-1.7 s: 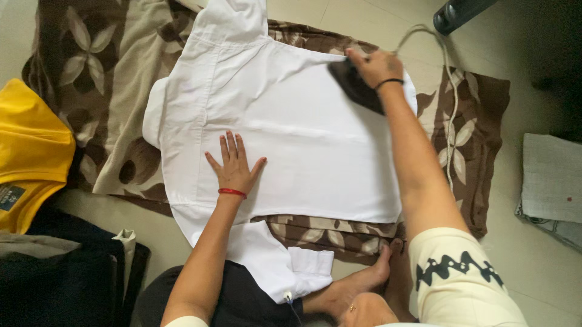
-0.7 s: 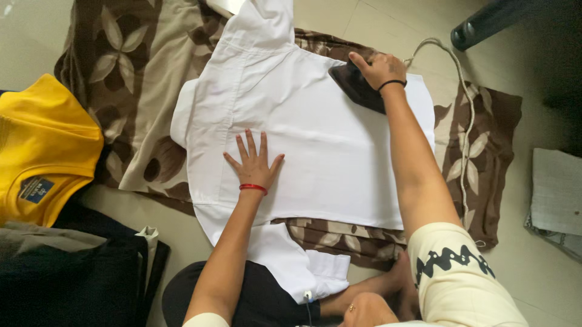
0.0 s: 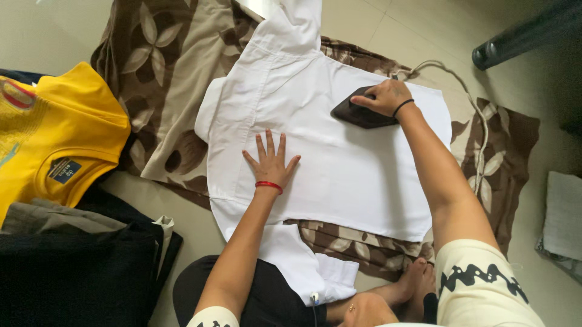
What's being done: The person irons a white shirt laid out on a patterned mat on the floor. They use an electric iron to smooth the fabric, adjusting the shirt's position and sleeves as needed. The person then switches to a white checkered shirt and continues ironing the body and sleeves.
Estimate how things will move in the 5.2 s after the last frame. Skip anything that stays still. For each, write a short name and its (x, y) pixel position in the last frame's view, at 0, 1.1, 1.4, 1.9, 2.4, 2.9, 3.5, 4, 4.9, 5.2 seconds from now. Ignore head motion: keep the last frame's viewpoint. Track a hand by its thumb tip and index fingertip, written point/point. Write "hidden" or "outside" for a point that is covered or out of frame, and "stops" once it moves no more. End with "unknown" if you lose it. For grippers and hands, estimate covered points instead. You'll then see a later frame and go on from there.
black electric iron: (364, 109) (347, 111) (310, 108) (280, 86) (269, 93) (268, 69) (262, 75) (292, 67) (286, 89) (271, 80)
left hand: (299, 158)/(282, 133) (292, 157)/(268, 134) (293, 161)/(270, 137) (293, 162)/(269, 136) (292, 163)/(271, 135) (291, 162)/(272, 134) (292, 162)/(273, 134) (292, 160)/(274, 132) stops
right hand: (353, 102)/(367, 100) (336, 109)/(353, 105) (296, 104)/(314, 99) (256, 67)/(286, 74) (245, 85)/(269, 81) (242, 46)/(273, 54) (236, 59)/(266, 59) (272, 37)/(303, 48) (263, 69)/(292, 79) (246, 58)/(275, 68)

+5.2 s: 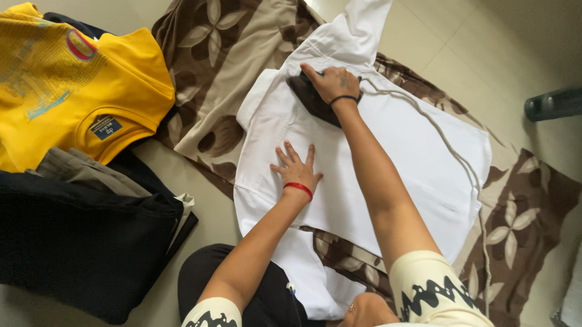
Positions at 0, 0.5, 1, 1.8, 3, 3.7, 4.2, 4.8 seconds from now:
black electric iron: (318, 94) (312, 71) (397, 112) (372, 108) (350, 88) (352, 89) (337, 114) (444, 150)
right hand: (301, 68)/(324, 84) (297, 38)/(320, 57) (402, 78)/(412, 97) (360, 86)/(377, 97) (343, 53)/(363, 72) (346, 53)/(363, 74) (327, 86)/(343, 105) (464, 119)/(461, 143)

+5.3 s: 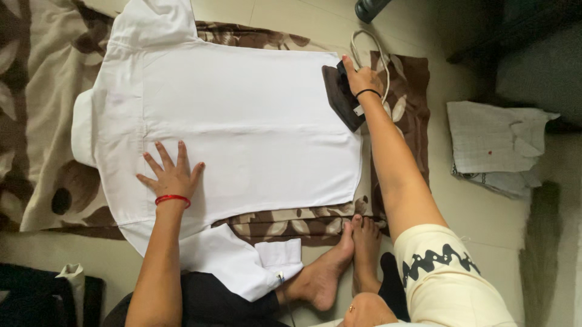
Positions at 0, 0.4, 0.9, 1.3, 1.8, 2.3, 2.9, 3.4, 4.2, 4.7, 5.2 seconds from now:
black electric iron: (344, 94) (365, 121) (318, 155) (362, 141) (391, 159) (452, 157) (525, 154) outside outside (444, 114) (408, 146)
plain white shirt: (227, 132) (227, 132) (227, 132) (227, 132) (227, 132) (227, 132) (227, 132) (227, 132) (227, 132) (227, 132) (213, 116)
left hand: (203, 165)/(181, 142) (200, 164)/(178, 141) (197, 162)/(175, 139) (195, 163)/(172, 139) (195, 167)/(173, 145) (206, 181)/(186, 154) (209, 181)/(189, 155) (387, 144)/(401, 91) (420, 247)/(428, 234) (262, 197)/(266, 184) (74, 171)/(41, 171)
right hand: (344, 57)/(358, 79) (365, 83)/(376, 93) (311, 121)/(323, 131) (354, 112)/(362, 121) (372, 122)/(373, 131) (414, 116)/(412, 124) (523, 135)/(511, 149) outside (555, 132)/(534, 135) (437, 106)/(414, 113) (447, 138)/(412, 136)

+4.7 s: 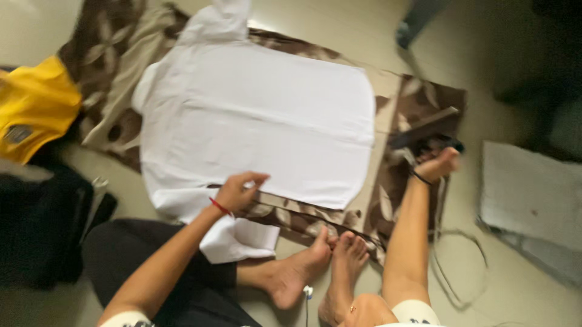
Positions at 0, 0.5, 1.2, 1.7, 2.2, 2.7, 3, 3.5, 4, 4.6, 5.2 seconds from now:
black electric iron: (427, 136) (412, 160) (415, 173) stops
plain white shirt: (255, 123) (260, 122) (288, 123) (294, 119) (293, 103) (248, 53) outside outside (15, 48) stops
left hand: (261, 184)/(267, 175) (148, 134)/(130, 128) (221, 152)/(220, 149) (240, 174)/(241, 172) (186, 184)/(192, 173) (33, 95)/(41, 95) outside outside (117, 129)/(101, 109) (301, 179)/(301, 166) (309, 203)/(309, 194)
right hand: (459, 148)/(438, 154) (457, 179)/(423, 171) (262, 133)/(265, 132) (231, 140)/(235, 109) (264, 35)/(246, 25) outside outside (24, 104)/(25, 100) (169, 101)/(162, 84) (514, 203)/(516, 197) (479, 213)/(488, 205)

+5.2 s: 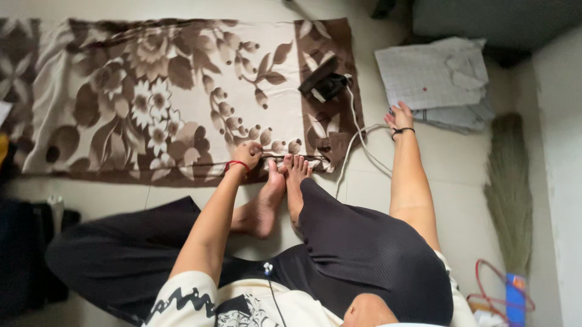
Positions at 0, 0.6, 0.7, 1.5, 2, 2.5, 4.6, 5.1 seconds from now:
white checkered shirt: (431, 74) (439, 67) (447, 52) (139, 125) (174, 122) (174, 122) outside (148, 66)
left hand: (261, 154)/(259, 148) (258, 165)/(255, 155) (259, 166)/(256, 157) (167, 148)/(168, 149) (228, 185)/(214, 168) (220, 183)/(210, 165) outside (130, 156)/(128, 141)
right hand: (392, 102)/(399, 94) (443, 60)/(436, 69) (494, 25)/(483, 26) (168, 74)/(155, 63) (262, 136)/(243, 123) (246, 119)/(240, 113) outside (266, 125)/(262, 122)

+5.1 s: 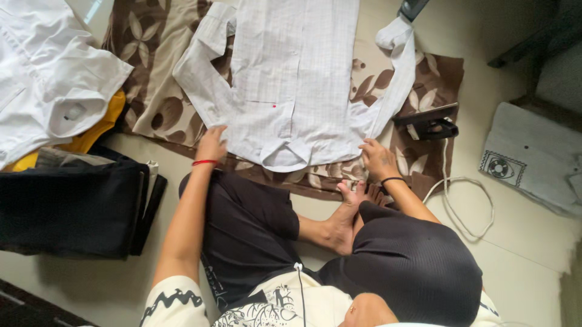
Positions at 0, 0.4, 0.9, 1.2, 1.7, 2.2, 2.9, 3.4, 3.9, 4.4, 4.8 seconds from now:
black electric iron: (429, 122) (429, 122) (429, 122) (429, 122) (429, 122) (429, 122) (429, 122) (425, 111) (354, 99) (326, 128) (323, 119)
white checkered shirt: (291, 77) (297, 77) (293, 79) (298, 77) (296, 75) (292, 80) (291, 81) (291, 80) (287, 86) stops
left hand: (223, 144)/(225, 130) (277, 172)/(281, 149) (278, 166)/(279, 151) (297, 163)/(305, 146) (296, 165)/(305, 152) (312, 170)/(296, 166) (306, 160)/(297, 166) (300, 155)/(295, 158) (292, 155)/(291, 155) (300, 157)/(292, 160) (298, 162)/(292, 161)
right hand: (363, 153)/(359, 149) (338, 163)/(336, 154) (350, 155)/(350, 155) (357, 114)/(359, 104) (366, 111)/(364, 100) (355, 159)/(357, 151) (374, 146)/(376, 143) (433, 120)/(446, 117) (369, 84)/(377, 92) (333, 116)/(337, 123) (331, 104)/(333, 112)

